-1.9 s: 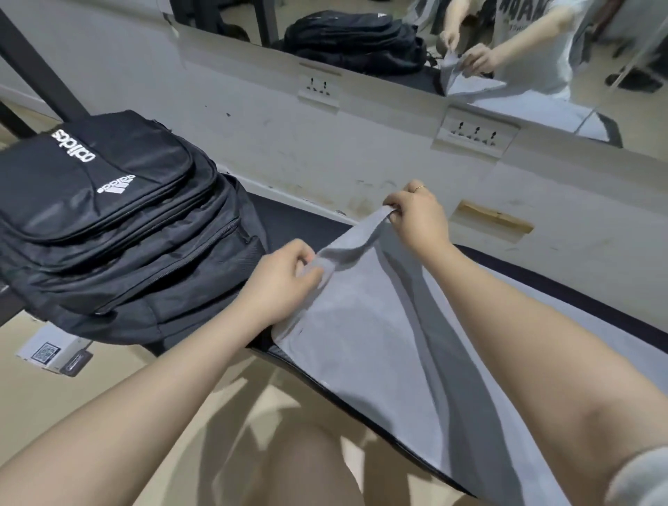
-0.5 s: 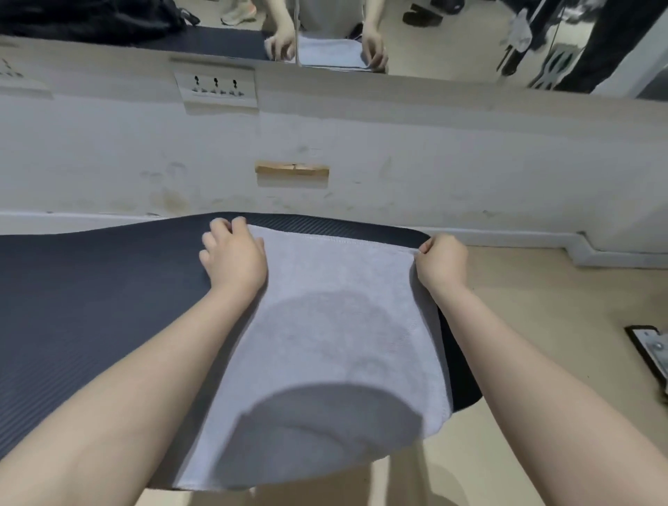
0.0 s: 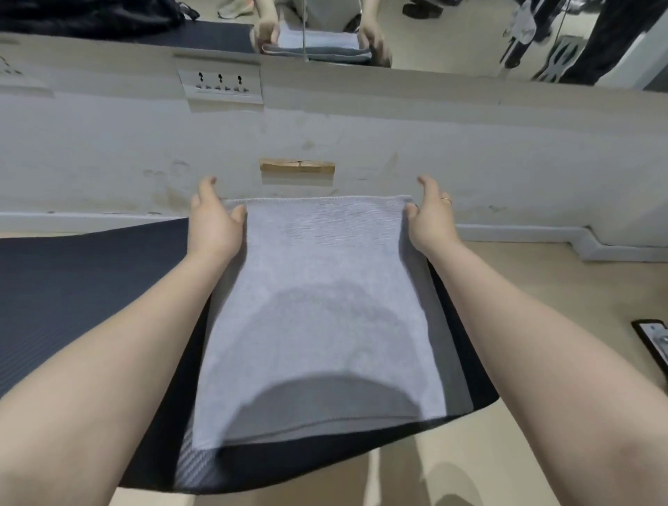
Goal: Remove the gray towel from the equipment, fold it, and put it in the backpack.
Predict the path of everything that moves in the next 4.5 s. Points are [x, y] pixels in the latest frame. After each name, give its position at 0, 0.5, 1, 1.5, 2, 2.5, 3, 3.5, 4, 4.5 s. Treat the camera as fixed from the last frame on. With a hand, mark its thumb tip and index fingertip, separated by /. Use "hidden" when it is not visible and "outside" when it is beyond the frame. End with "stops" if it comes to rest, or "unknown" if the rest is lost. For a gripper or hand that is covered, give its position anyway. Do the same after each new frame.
gray towel: [324, 313] [329, 316] [337, 326] [344, 341] [336, 368] [330, 360] [351, 438] [335, 414] [323, 396] [326, 401]
left hand: [240, 203]/[217, 182] [241, 322]/[221, 299] [214, 433]/[219, 409] [184, 456]/[214, 448] [203, 499]/outside outside/[210, 505] outside [177, 397]/[178, 431] [170, 385]/[148, 350] [324, 472]/[286, 354]
right hand: [414, 202]/[419, 183] [420, 308]/[410, 307] [431, 430]/[432, 408] [489, 396]/[463, 397] [373, 394]/[352, 347] [445, 471]/[422, 371] [482, 431]/[496, 433] [430, 327]/[439, 353] [418, 296]/[429, 292] [367, 365]/[370, 311]

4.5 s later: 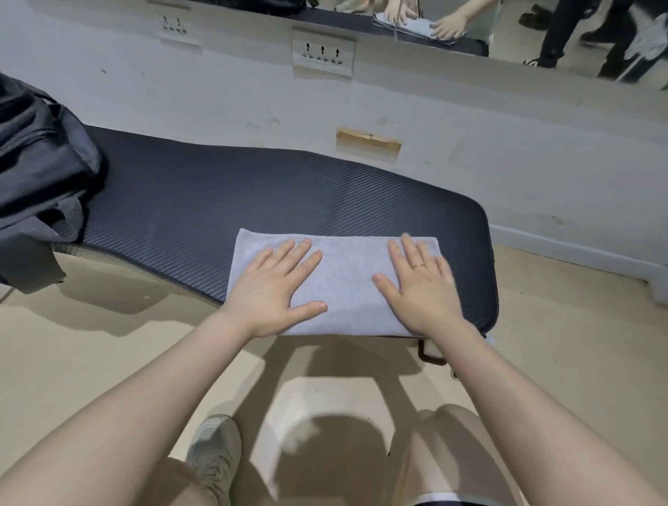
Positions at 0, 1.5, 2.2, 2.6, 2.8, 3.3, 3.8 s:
gray towel: [339, 284] [325, 274] [374, 270] [368, 269] [368, 270] [287, 276] [57, 255]
left hand: [325, 304]/[319, 245] [274, 279]/[240, 285] [389, 259]/[385, 245] [391, 340]/[390, 273] [360, 340]/[375, 281] [277, 277]/[275, 247] [4, 232]/outside
right hand: [378, 272]/[392, 238] [349, 255]/[355, 268] [392, 266]/[383, 230] [383, 263]/[373, 237] [381, 270]/[381, 227] [293, 314]/[287, 235] [20, 232]/[21, 195]

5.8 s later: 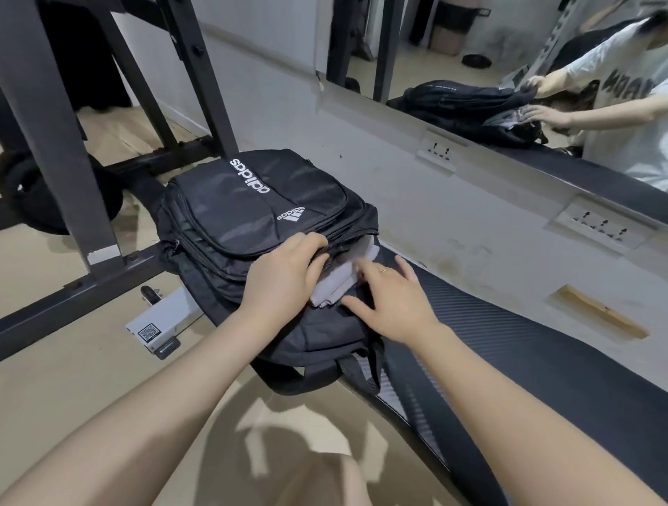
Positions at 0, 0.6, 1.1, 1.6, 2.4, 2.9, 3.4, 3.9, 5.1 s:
black Adidas backpack: [269, 245] [292, 268] [301, 261] [305, 268] [303, 274] [305, 279] [309, 278] [311, 276] [329, 274]
left hand: [327, 252]/[325, 244] [367, 340]/[371, 321] [359, 331]/[362, 321] [198, 318]/[219, 309] [266, 313]/[255, 318] [277, 335]/[274, 350] [275, 351]/[289, 329] [294, 340]/[290, 325] [385, 321]/[373, 319]
right hand: [341, 295]/[351, 267] [395, 331]/[392, 328] [437, 283]/[426, 278] [311, 327]/[297, 303] [293, 287]/[304, 281] [287, 338]/[286, 322] [293, 348]/[302, 344] [316, 346]/[316, 342] [443, 298]/[436, 298]

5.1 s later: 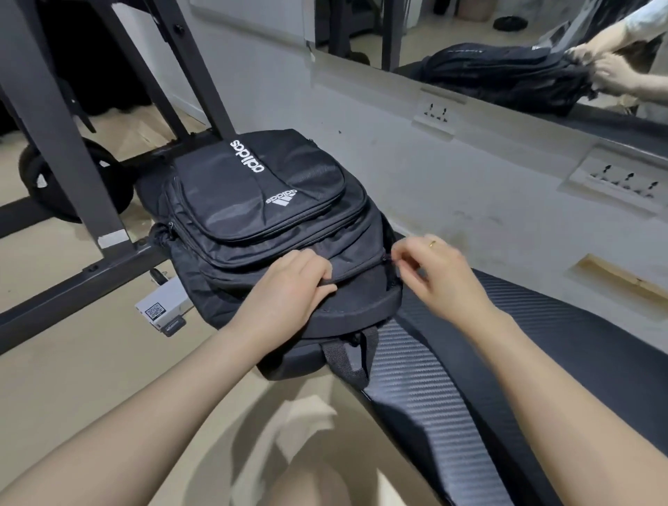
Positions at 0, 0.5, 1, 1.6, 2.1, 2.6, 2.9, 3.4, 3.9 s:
black Adidas backpack: [277, 235] [280, 230] [299, 223] [290, 230] [299, 232] [289, 238] [286, 236] [300, 209] [267, 217]
left hand: [335, 283]/[321, 281] [390, 242]/[370, 230] [385, 233]/[360, 246] [385, 235]/[359, 243] [374, 228]/[361, 236] [374, 233]/[359, 238] [377, 227]/[361, 233] [354, 203]/[349, 195] [304, 246]/[254, 203]
right hand: [399, 257]/[394, 257] [393, 243]/[393, 246] [396, 224]/[400, 221] [374, 247]/[375, 250] [389, 216]/[387, 222] [372, 185]/[371, 191] [363, 193]/[359, 195] [365, 245]/[391, 208] [328, 245]/[370, 206]

